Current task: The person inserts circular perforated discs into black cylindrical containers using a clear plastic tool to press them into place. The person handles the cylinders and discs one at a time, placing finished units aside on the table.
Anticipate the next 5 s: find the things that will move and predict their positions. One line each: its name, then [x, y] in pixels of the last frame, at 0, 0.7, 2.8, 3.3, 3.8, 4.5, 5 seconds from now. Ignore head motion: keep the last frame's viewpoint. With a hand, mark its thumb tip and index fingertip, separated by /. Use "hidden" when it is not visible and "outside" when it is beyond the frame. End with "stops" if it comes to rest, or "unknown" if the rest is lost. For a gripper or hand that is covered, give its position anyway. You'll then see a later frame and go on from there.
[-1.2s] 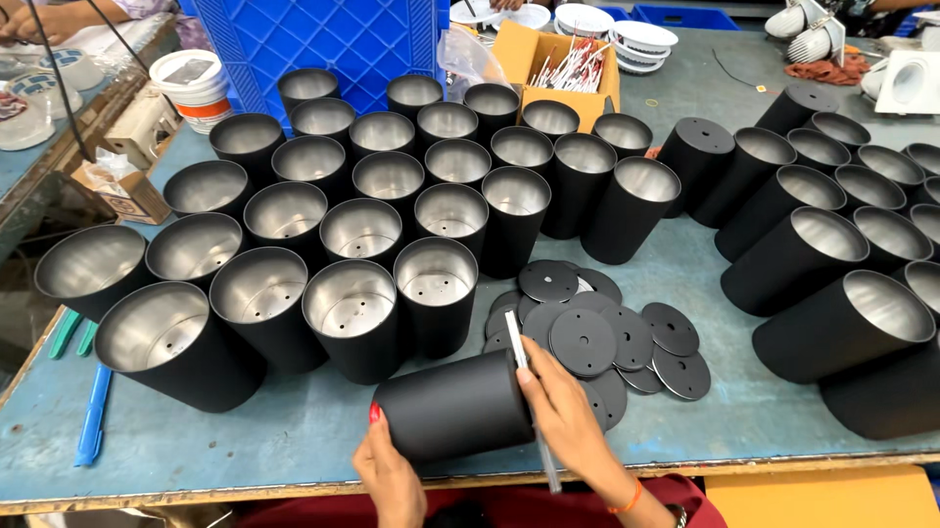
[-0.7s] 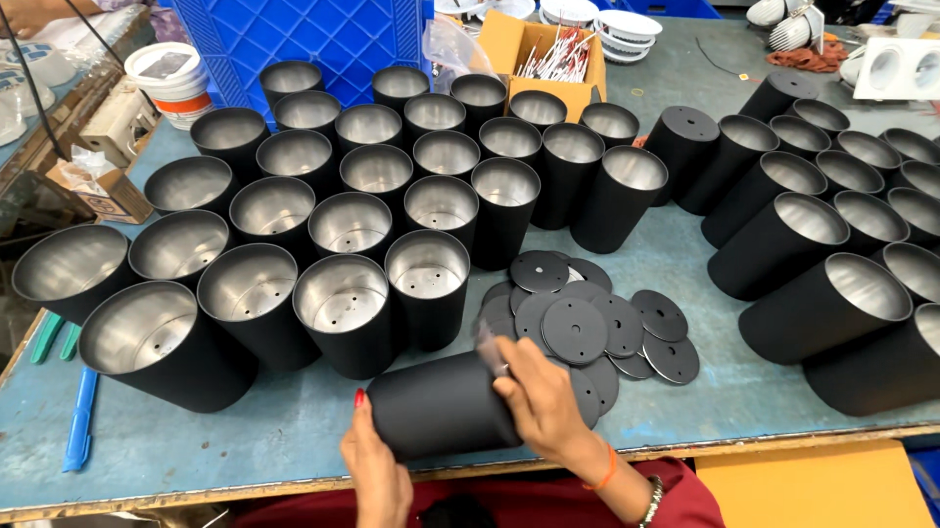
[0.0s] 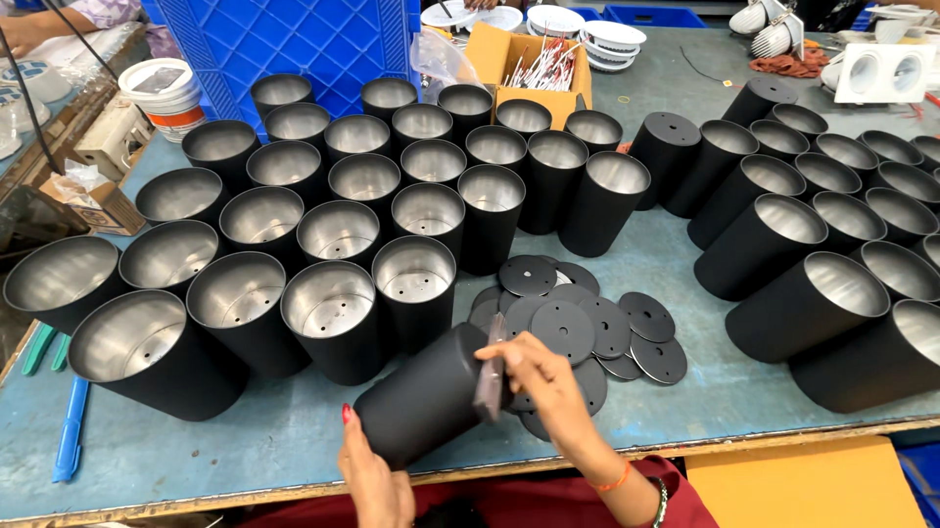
black cylindrical container: [423, 399] [423, 401] hidden hidden hidden [494, 285] [607, 191]
clear plastic tool: [491, 370] [505, 383] [627, 302] [569, 299] [493, 342] [530, 333] [520, 386]
perforated disc with silver underside: [477, 367] [488, 362] [710, 360] stops
right hand: [505, 354]/[479, 355] [514, 370]/[496, 360] [616, 290]/[613, 279] [567, 310]/[566, 293] [510, 361]/[503, 337] [526, 356]/[542, 346] [503, 385]/[501, 366]

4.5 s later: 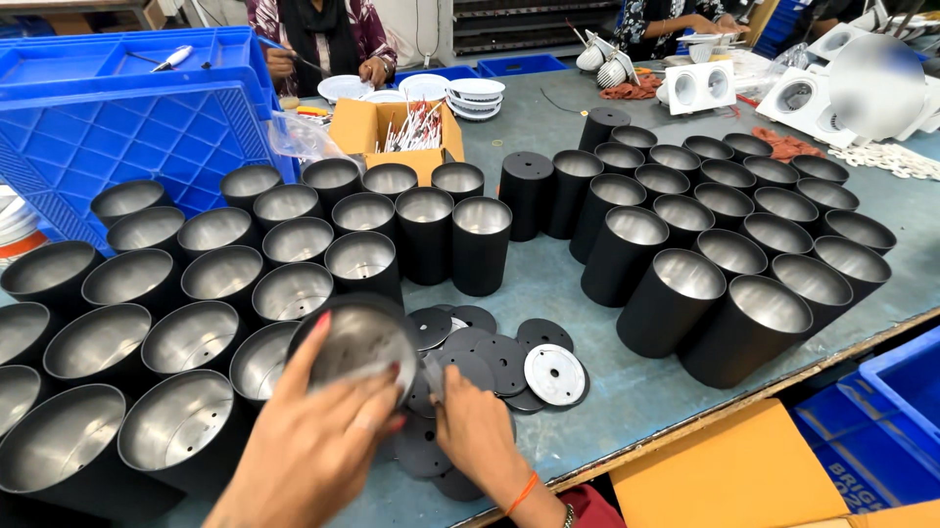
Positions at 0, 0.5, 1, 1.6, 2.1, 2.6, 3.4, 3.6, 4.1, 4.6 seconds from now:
black cylindrical container: [355, 352] [465, 237] [462, 275] [436, 273] [280, 425] [279, 500] [278, 503] [279, 502] [372, 419] [448, 258]
clear plastic tool: [435, 381] [434, 436] [427, 443] [428, 436] [462, 351] [435, 326] [479, 308] [489, 299] [567, 312] [558, 319]
black perforated disc: [426, 327] [426, 327] [426, 327] [426, 327] [426, 327] [451, 327] [484, 328] [488, 324] stops
left hand: [390, 420]/[384, 394] [463, 279]/[469, 272] [458, 306]/[463, 299] [451, 311]/[446, 303] [330, 468]/[302, 447] [329, 518]/[307, 509] outside/[309, 516] outside/[312, 511] [398, 476]/[391, 461] [459, 277]/[463, 262]
right hand: [435, 405]/[448, 391] [416, 440]/[411, 422] [408, 444]/[401, 428] [410, 439]/[405, 423] [481, 366]/[479, 351] [416, 329]/[413, 313] [472, 323]/[479, 302] [494, 306]/[492, 289] [559, 281]/[541, 281] [560, 285]/[542, 286]

